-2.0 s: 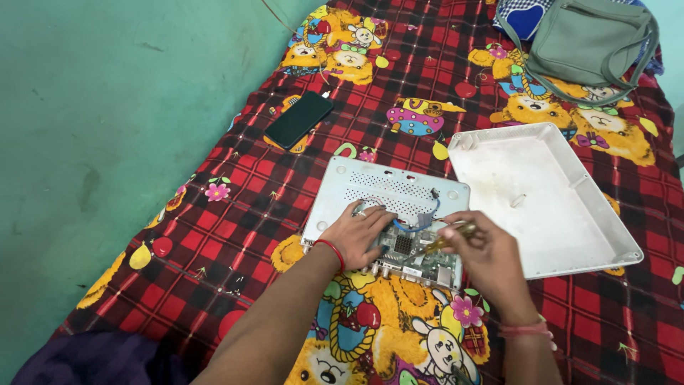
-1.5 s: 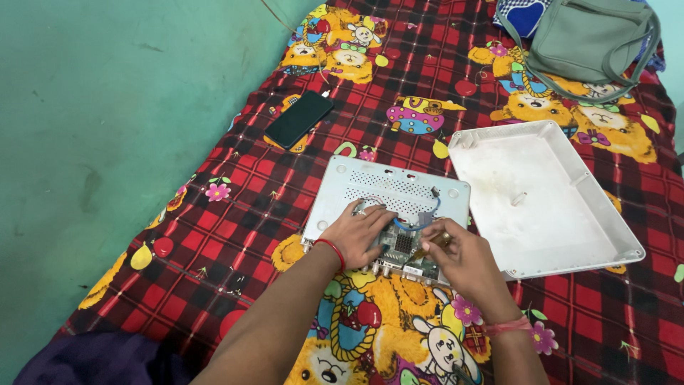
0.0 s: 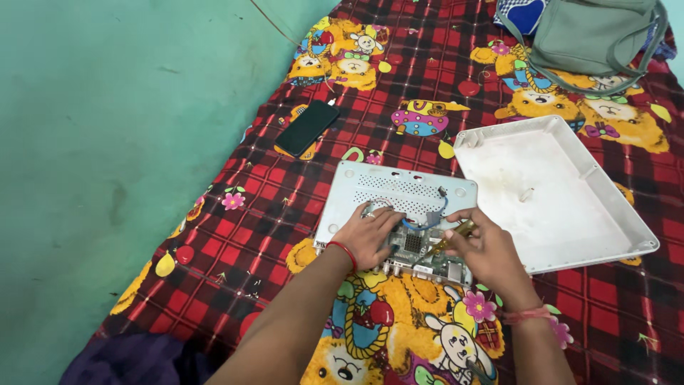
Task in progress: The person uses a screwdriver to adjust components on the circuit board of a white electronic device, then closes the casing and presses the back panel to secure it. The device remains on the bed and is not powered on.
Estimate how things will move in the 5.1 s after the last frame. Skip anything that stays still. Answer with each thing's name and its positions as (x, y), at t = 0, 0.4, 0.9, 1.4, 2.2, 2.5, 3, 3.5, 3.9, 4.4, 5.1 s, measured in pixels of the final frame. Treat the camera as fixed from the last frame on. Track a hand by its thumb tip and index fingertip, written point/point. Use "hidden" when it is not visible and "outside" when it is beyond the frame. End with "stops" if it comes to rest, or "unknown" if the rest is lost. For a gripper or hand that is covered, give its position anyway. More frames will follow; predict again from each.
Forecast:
yellow-handled screwdriver: (444, 243) (439, 247) (432, 267) (420, 302) (414, 322) (403, 318) (391, 339) stops
metal device chassis with circuit board: (398, 222) (398, 222) (398, 222) (398, 222) (398, 222) (398, 222) (387, 238) (386, 238) (390, 236) (388, 233) (383, 234)
left hand: (389, 251)/(400, 213) (391, 248)/(399, 213) (346, 251)/(343, 238) (349, 273)/(343, 267) (342, 292)/(338, 263) (334, 290)/(336, 271) (319, 287)/(329, 279) (326, 290)/(326, 278) (321, 270)/(328, 267) (328, 276)/(327, 257) (296, 278)/(299, 274)
right hand: (447, 233)/(449, 221) (437, 240)/(442, 226) (435, 261)/(447, 251) (454, 294)/(459, 283) (461, 335)/(451, 324) (441, 326)/(436, 321) (441, 315)/(459, 298) (450, 295)/(466, 277) (446, 298)/(464, 295) (452, 298)/(470, 296) (448, 293)/(466, 287)

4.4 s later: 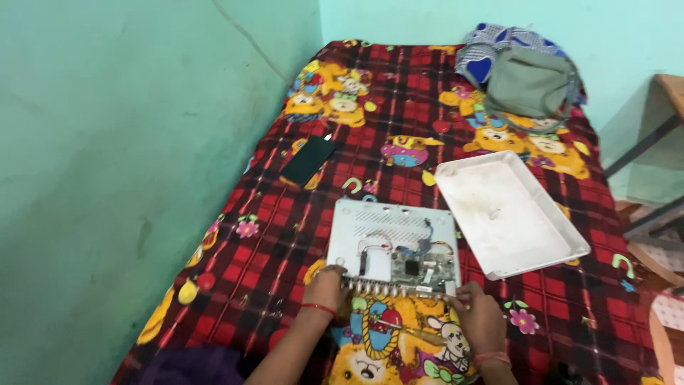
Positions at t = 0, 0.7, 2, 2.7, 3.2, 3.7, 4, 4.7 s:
left hand: (347, 288)/(344, 272) (318, 292)/(319, 289) (343, 297)/(343, 268) (342, 300)/(343, 266) (342, 306)/(346, 265) (340, 313)/(346, 267) (339, 314)/(344, 268) (343, 301)/(345, 271)
right hand: (450, 297)/(464, 294) (445, 294)/(457, 289) (433, 312)/(474, 296) (464, 319)/(461, 323) (535, 323)/(536, 322) (528, 298)/(530, 295) (474, 290)/(486, 273) (480, 276)/(498, 254)

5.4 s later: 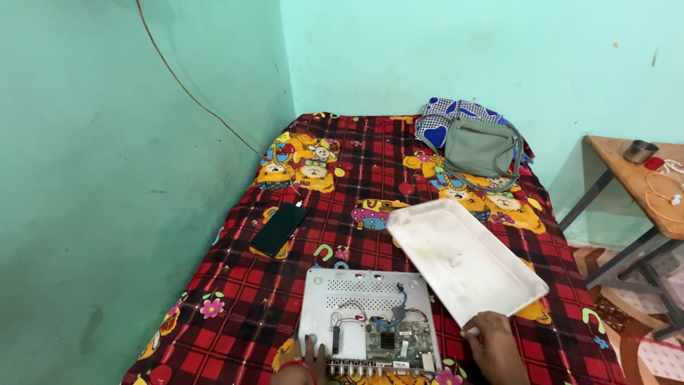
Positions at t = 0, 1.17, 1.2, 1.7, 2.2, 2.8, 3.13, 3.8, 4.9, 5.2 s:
metal device chassis with circuit board: (368, 323) (378, 328) (378, 328) (379, 327) (476, 339) (531, 357) (558, 359) (433, 302) (391, 328) (397, 343)
white plastic casing cover: (465, 260) (324, 242) (324, 242) (316, 242) (325, 278) (369, 315) (363, 324) (356, 296) stops
left hand: (337, 384)/(322, 339) (325, 284)/(322, 274) (324, 285)/(321, 274) (319, 285)/(317, 273) (329, 316)/(331, 311) (373, 354)/(377, 349) (365, 359)/(376, 362) (353, 327)/(377, 333) (405, 269)/(383, 263) (418, 286)/(400, 276)
right hand: (464, 334)/(466, 329) (396, 375)/(393, 365) (398, 374)/(395, 366) (411, 373)/(414, 366) (537, 327)/(547, 324) (593, 331)/(606, 345) (628, 324)/(644, 341) (510, 290)/(500, 309) outside outside

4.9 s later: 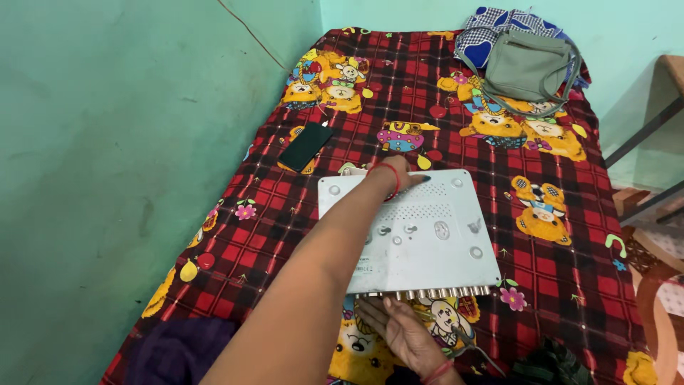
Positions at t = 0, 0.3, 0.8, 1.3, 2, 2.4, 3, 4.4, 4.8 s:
metal device chassis with circuit board: (406, 233) (411, 248) (428, 247) (419, 245) (416, 248) (411, 241) (408, 242) (408, 237) (400, 221)
left hand: (426, 181)/(405, 176) (438, 199)/(421, 191) (448, 193)/(434, 196) (428, 180)/(432, 174) (352, 232)/(352, 223) (345, 231)/(348, 218) (346, 225)/(348, 218) (338, 236)/(339, 225) (329, 218)/(330, 203)
right hand: (388, 299)/(374, 295) (409, 285)/(380, 283) (401, 286)/(395, 278) (415, 284)/(401, 276) (399, 271)/(394, 272) (399, 265)/(387, 268) (410, 289)/(405, 311) (472, 272)/(477, 260) (467, 257)/(472, 247)

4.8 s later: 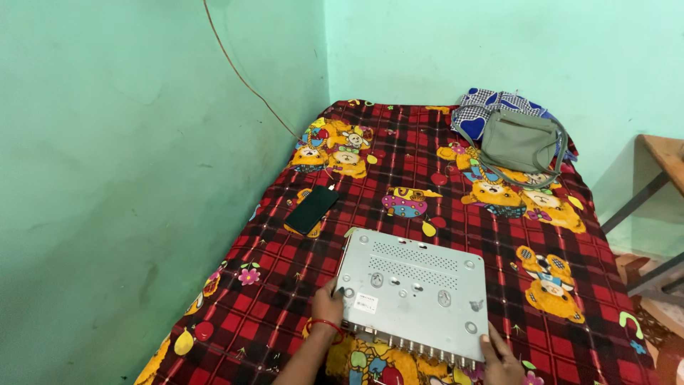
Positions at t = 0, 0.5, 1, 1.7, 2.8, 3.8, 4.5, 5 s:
white plastic casing cover: (404, 287) (404, 287) (404, 287) (406, 297) (429, 292) (417, 292) (428, 290) (415, 294)
left hand: (339, 290)/(340, 274) (330, 288)/(334, 274) (332, 290)/(333, 276) (335, 295)/(338, 276) (334, 321)/(334, 284) (343, 286)/(335, 263) (342, 273)/(337, 261) (338, 273)/(334, 259)
right hand: (483, 335)/(487, 324) (471, 332)/(473, 315) (468, 336)/(475, 317) (462, 337)/(473, 318) (484, 342)/(477, 331) (479, 336)/(471, 324) (465, 329)/(474, 313) (476, 329)/(467, 312)

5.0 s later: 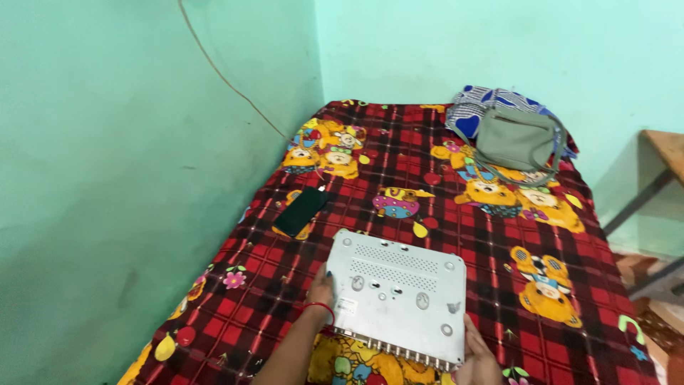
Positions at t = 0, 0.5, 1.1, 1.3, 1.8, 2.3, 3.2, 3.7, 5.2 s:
left hand: (330, 276)/(327, 262) (332, 273)/(331, 259) (332, 279)/(332, 263) (332, 279)/(332, 260) (337, 283)/(332, 261) (353, 298)/(340, 264) (345, 277)/(329, 255) stops
right hand: (469, 331)/(461, 313) (477, 335)/(464, 318) (479, 335)/(465, 317) (477, 335)/(465, 318) (469, 336)/(466, 318) (469, 338)/(466, 324) (463, 340)/(467, 327) (467, 341)/(466, 331) (466, 328)/(464, 307)

